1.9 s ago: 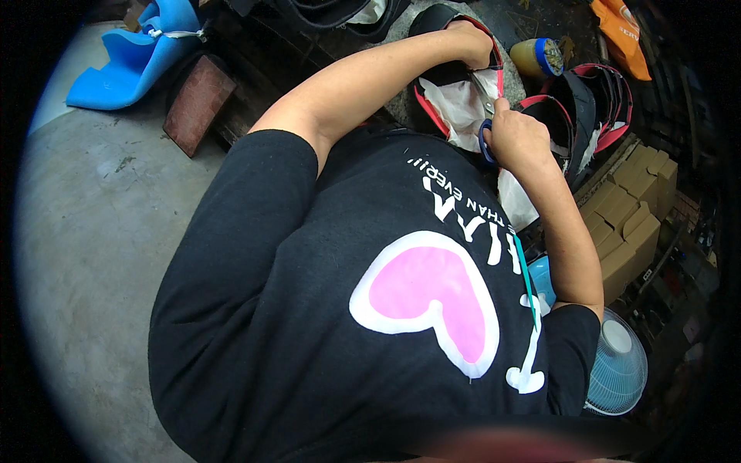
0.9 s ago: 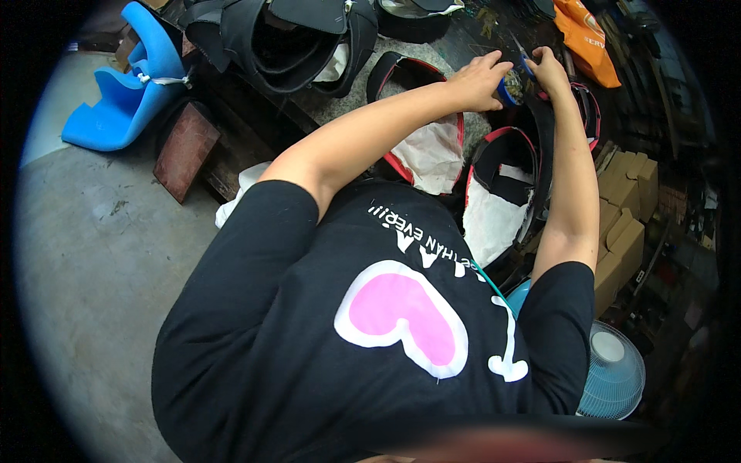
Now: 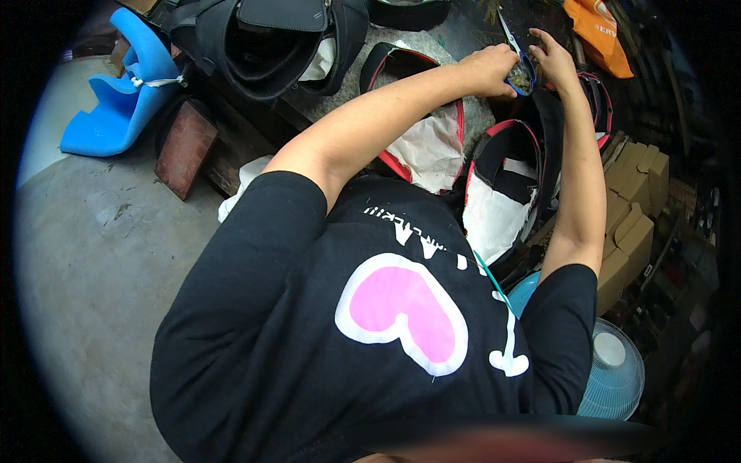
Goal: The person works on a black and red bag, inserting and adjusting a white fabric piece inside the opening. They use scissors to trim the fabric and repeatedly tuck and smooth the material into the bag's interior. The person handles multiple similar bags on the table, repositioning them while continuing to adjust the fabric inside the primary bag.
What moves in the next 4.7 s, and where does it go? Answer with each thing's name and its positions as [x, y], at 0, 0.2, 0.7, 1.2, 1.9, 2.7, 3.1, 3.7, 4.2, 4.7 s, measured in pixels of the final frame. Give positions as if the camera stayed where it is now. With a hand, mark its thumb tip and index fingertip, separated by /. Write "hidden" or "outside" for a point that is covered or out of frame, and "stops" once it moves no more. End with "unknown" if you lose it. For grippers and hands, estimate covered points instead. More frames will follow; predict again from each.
glue jar with blue rim: [513, 78] [513, 77] [513, 77] [511, 76] [500, 85] stops
left hand: [515, 95]/[516, 61] [516, 89]/[515, 58] [524, 83]/[510, 50] [517, 85]/[516, 52] [443, 83]/[450, 75] [448, 88]/[446, 83] [449, 87]/[450, 84] [444, 85]/[448, 81] [432, 90]/[444, 91] [444, 102]/[448, 100]
right hand: [528, 45]/[528, 30] [538, 66]/[535, 55] [524, 106]/[513, 95] [522, 108]/[521, 97] [481, 115]/[472, 97] [464, 121]/[460, 102] [439, 119]/[446, 99] [433, 116]/[459, 93] [456, 121]/[466, 115] [494, 88]/[505, 55]

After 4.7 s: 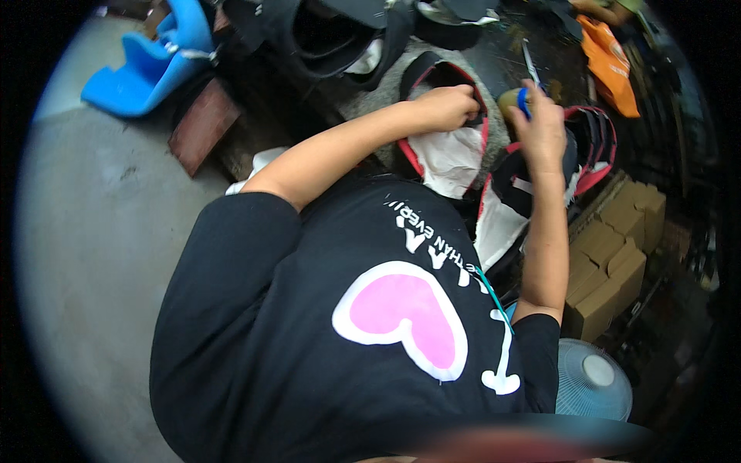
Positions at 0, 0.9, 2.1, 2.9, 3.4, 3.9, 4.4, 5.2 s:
black and red bag with white fabric lining: [446, 132] [442, 132] [442, 132] [445, 121] [456, 108] [452, 104] [456, 109] [445, 116]
glue jar with blue rim: [515, 105] [527, 102] [530, 105] [535, 101] stops
left hand: [466, 118]/[470, 117] [539, 84]/[524, 78] [516, 111]/[537, 88] [414, 105]/[421, 73] [429, 100]/[446, 81] [428, 126]/[436, 123] [432, 106]/[444, 104] [437, 109]/[451, 100]
right hand: [514, 111]/[527, 82] [543, 121]/[534, 106] [529, 118]/[548, 73] [503, 93]/[535, 56] [499, 87]/[513, 44] [469, 125]/[464, 80] [448, 128]/[467, 85] [450, 153]/[454, 106]

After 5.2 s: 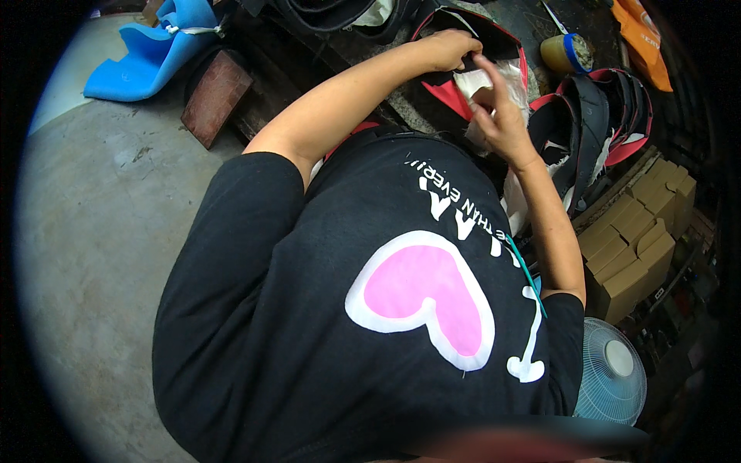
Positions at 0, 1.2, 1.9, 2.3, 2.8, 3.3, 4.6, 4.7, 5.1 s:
black and red bag with white fabric lining: [470, 72] [476, 68] [469, 73] [467, 78] [461, 77] [477, 56] stops
left hand: [461, 64]/[476, 55] [468, 77]/[464, 60] [473, 62]/[466, 68] [459, 73]/[457, 62] [416, 105]/[424, 97] [448, 73]/[454, 48] [460, 70]/[458, 59] [460, 67]/[457, 58] [466, 65]/[460, 55]
right hand: [477, 109]/[479, 59] [495, 83]/[506, 39] [480, 77]/[501, 33] [485, 89]/[494, 40] [472, 89]/[475, 47] [469, 85]/[480, 44] [490, 83]/[478, 61] stops

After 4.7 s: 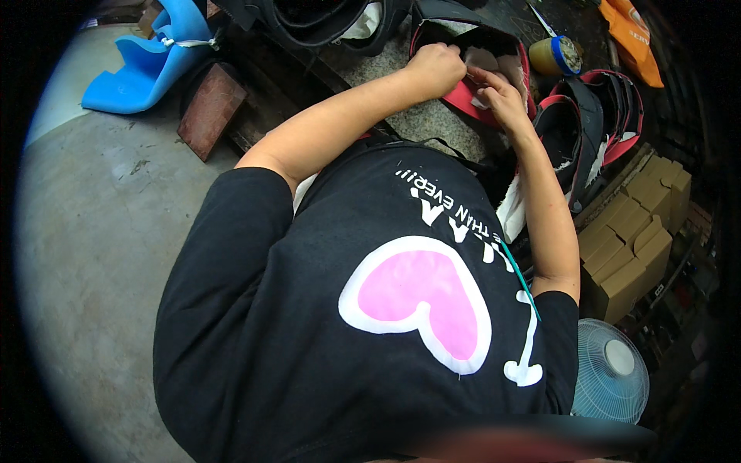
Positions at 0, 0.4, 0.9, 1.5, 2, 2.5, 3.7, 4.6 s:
left hand: [451, 76]/[448, 67] [456, 73]/[450, 63] [449, 66]/[446, 60] [452, 63]/[447, 55] [449, 62]/[448, 54] [447, 62]/[445, 57] [448, 78]/[460, 67] [440, 83]/[449, 75]
right hand: [481, 91]/[468, 69] [483, 90]/[471, 68] [465, 92]/[459, 68] [464, 80]/[459, 66] [445, 100]/[443, 85] [483, 76]/[496, 43] [481, 108]/[463, 70] [476, 94]/[476, 61]

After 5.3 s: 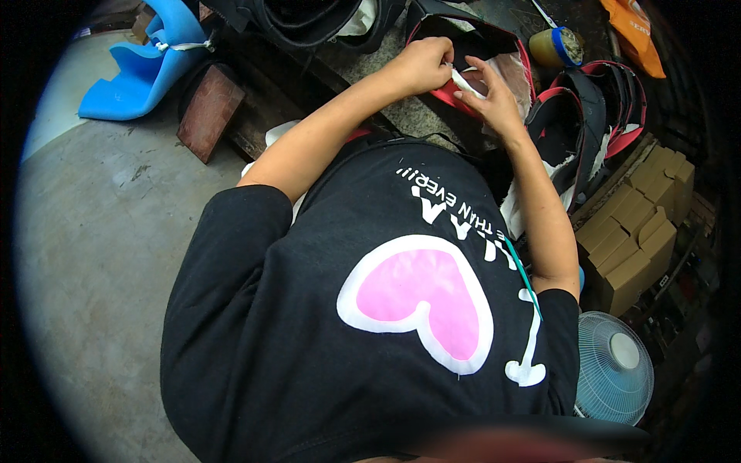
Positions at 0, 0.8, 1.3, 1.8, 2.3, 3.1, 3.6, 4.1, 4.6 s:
left hand: [447, 70]/[447, 61] [449, 75]/[433, 69] [441, 73]/[428, 78] [437, 76]/[432, 80] [437, 67]/[439, 73] [426, 83]/[421, 78] [424, 79]/[422, 73] [439, 59]/[433, 60] [441, 62]/[435, 61]
right hand: [456, 95]/[467, 58] [465, 105]/[467, 60] [457, 98]/[461, 62] [440, 89]/[441, 70] [443, 97]/[438, 81] [451, 104]/[459, 66] [466, 98]/[464, 71] [446, 97]/[450, 70] [438, 90]/[448, 67]

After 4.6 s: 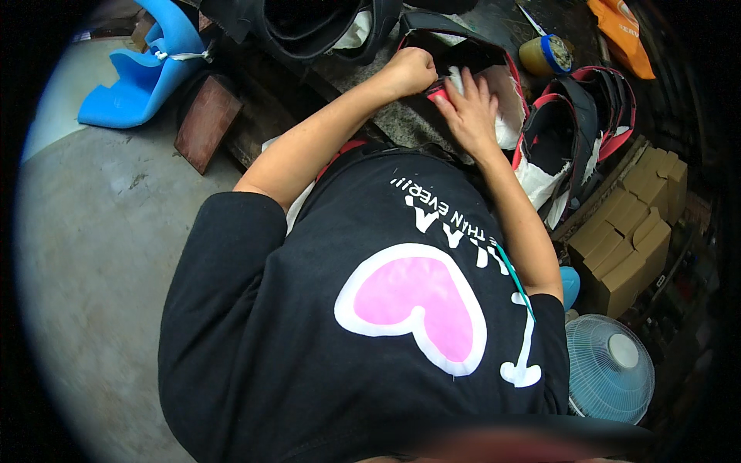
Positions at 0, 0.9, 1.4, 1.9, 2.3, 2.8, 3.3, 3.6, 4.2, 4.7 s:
black and red bag with white fabric lining: [463, 72] [465, 76] [475, 72] [456, 77] [449, 84] [458, 81] [457, 84] [454, 85] stops
left hand: [434, 74]/[428, 73] [441, 76]/[436, 73] [433, 48]/[446, 39] [426, 102]/[425, 82] [415, 81]/[406, 78] [436, 81]/[428, 68] [459, 68]/[461, 53] [457, 64]/[471, 52] [469, 73]/[470, 66] [469, 68]/[466, 62]
right hand: [431, 101]/[441, 78] [500, 117]/[506, 86] [552, 56]/[554, 36] [447, 130]/[442, 108] [440, 140]/[433, 117] [500, 83]/[511, 61] [481, 80]/[494, 56] stops

